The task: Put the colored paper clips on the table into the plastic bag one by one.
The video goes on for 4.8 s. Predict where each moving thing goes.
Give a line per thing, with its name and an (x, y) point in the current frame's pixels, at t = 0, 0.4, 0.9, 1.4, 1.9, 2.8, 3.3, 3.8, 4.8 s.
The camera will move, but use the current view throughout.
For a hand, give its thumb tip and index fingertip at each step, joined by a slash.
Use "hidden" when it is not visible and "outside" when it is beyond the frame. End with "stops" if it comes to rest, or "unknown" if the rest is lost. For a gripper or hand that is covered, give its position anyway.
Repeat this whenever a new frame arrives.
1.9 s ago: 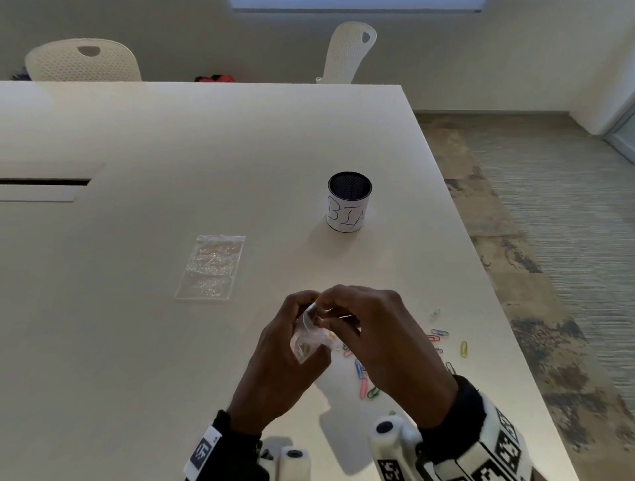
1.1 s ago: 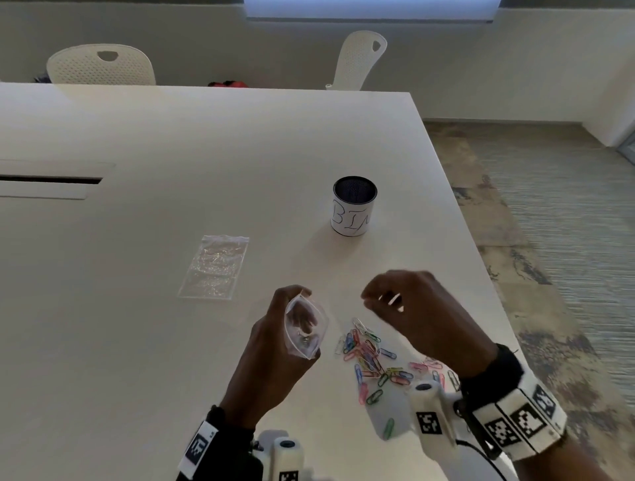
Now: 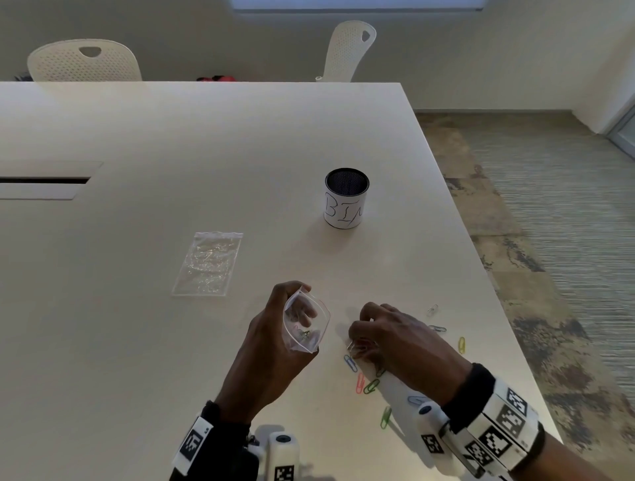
bunch of colored paper clips: (365, 369) (367, 372) (363, 373) (363, 373) (363, 373) (366, 372) (368, 366) (374, 367) (401, 365)
right hand: (358, 350)/(349, 341) (368, 334)/(361, 344) (374, 319)/(369, 313) (304, 315)/(294, 305) (314, 310)/(303, 311) (354, 401)/(333, 350) (359, 379)/(344, 363) (376, 360)/(364, 367) (308, 307)/(298, 300)

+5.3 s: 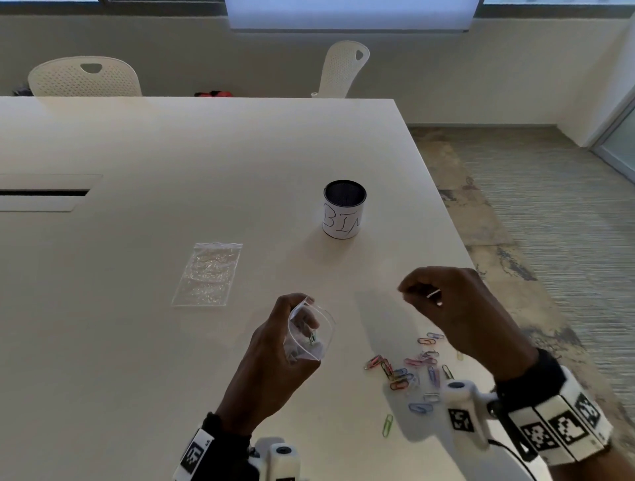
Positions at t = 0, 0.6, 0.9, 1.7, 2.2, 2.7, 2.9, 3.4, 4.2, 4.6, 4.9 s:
bunch of colored paper clips: (409, 371) (409, 371) (409, 371) (409, 371) (400, 364) (380, 363) (388, 364) (385, 366) (385, 366) (386, 361) (381, 357)
right hand: (402, 301)/(395, 292) (444, 346)/(435, 336) (438, 330)/(427, 307) (444, 422)/(448, 375) (405, 406)/(406, 326) (403, 361)/(392, 359) (405, 353)/(397, 350) (354, 328)/(350, 316) (333, 311)/(329, 304) (381, 383)/(380, 326) (356, 374)/(378, 335)

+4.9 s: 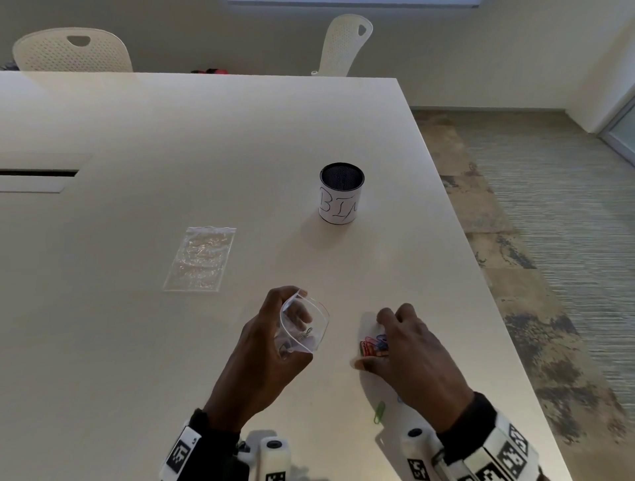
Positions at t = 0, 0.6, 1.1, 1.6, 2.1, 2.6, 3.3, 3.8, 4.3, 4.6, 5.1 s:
bunch of colored paper clips: (374, 346) (361, 345) (372, 351) (362, 358) stops
right hand: (349, 362)/(373, 323) (367, 341)/(361, 342) (382, 338)/(378, 337) (310, 317)/(304, 316) (335, 291)/(327, 285) (372, 387)/(373, 306) (365, 347)/(363, 348) (382, 324)/(377, 317) (312, 316)/(298, 311) (356, 324)/(357, 308) (376, 435)/(398, 393)

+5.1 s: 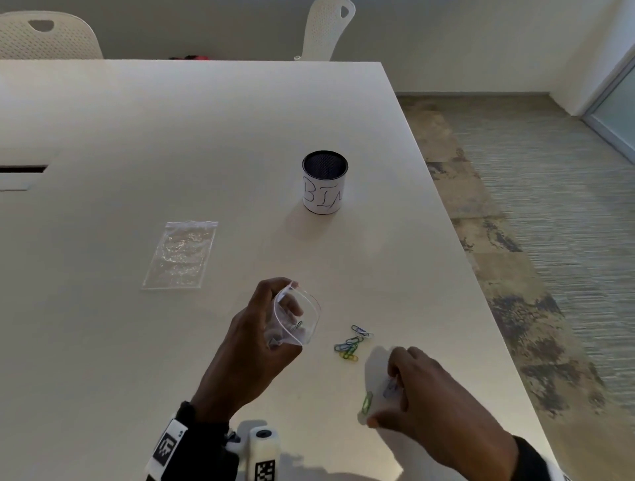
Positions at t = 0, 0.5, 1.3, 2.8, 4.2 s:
bunch of colored paper clips: (351, 344) (347, 336) (338, 335) stops
green paper clip: (367, 403) (349, 349) hidden hidden hidden
right hand: (363, 425)/(385, 383) (348, 355)/(354, 318) (341, 329)/(347, 341) (340, 325)/(337, 307) (317, 289)/(315, 285)

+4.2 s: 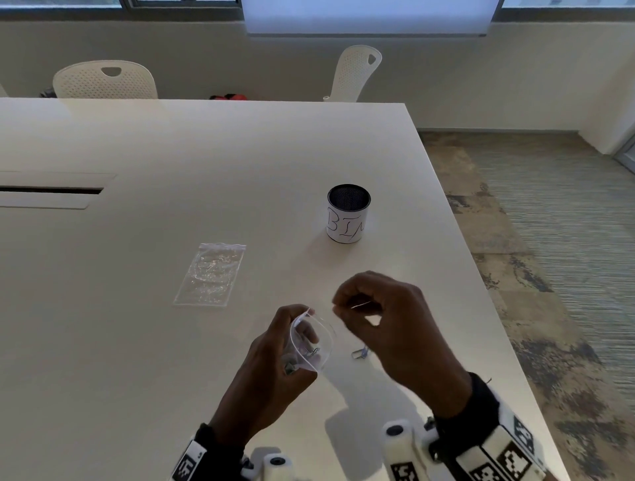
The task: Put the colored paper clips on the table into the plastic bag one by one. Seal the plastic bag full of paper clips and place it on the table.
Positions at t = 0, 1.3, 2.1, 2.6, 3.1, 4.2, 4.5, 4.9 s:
clear zip plastic bag: (310, 343) (309, 342) (298, 342) (294, 341) (302, 336) (343, 378) stops
bunch of colored paper clips: (360, 353) hidden hidden hidden (301, 360) (343, 402) (343, 395) (345, 395)
left hand: (317, 366)/(314, 318) (315, 366)/(313, 317) (311, 362)/(304, 314) (316, 359)/(298, 303) (276, 314)/(287, 299) (321, 342)/(324, 329) (342, 339)/(341, 333) (340, 338)/(339, 333)
right hand: (338, 314)/(336, 310) (337, 323)/(330, 319) (305, 334)/(296, 324) (301, 347)/(303, 343) (320, 328)/(317, 330) (378, 344)/(372, 342) (363, 344)/(361, 324) (355, 340)/(355, 339)

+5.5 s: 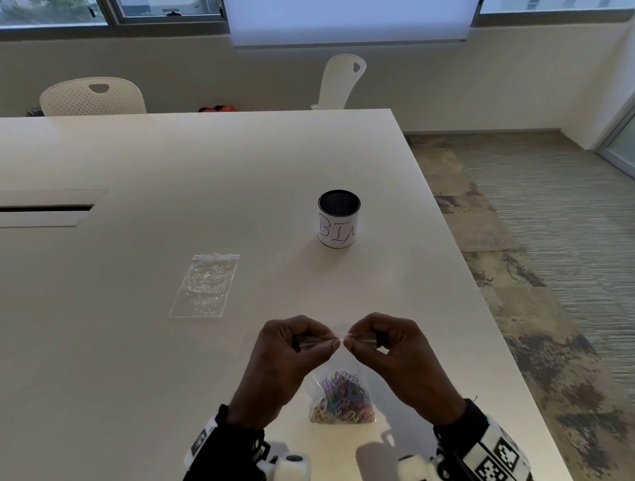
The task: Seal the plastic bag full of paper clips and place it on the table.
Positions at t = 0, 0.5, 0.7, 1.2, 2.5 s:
clear zip plastic bag: (342, 379) (342, 378) (342, 379) (342, 374) (338, 342)
left hand: (336, 345)/(335, 343) (336, 344)/(338, 343) (333, 349)/(334, 347) (329, 349)/(326, 350) (316, 334)/(325, 330)
right hand: (348, 344)/(352, 348) (347, 344)/(350, 347) (348, 346)/(353, 349) (363, 344)/(367, 347) (335, 378)/(332, 317)

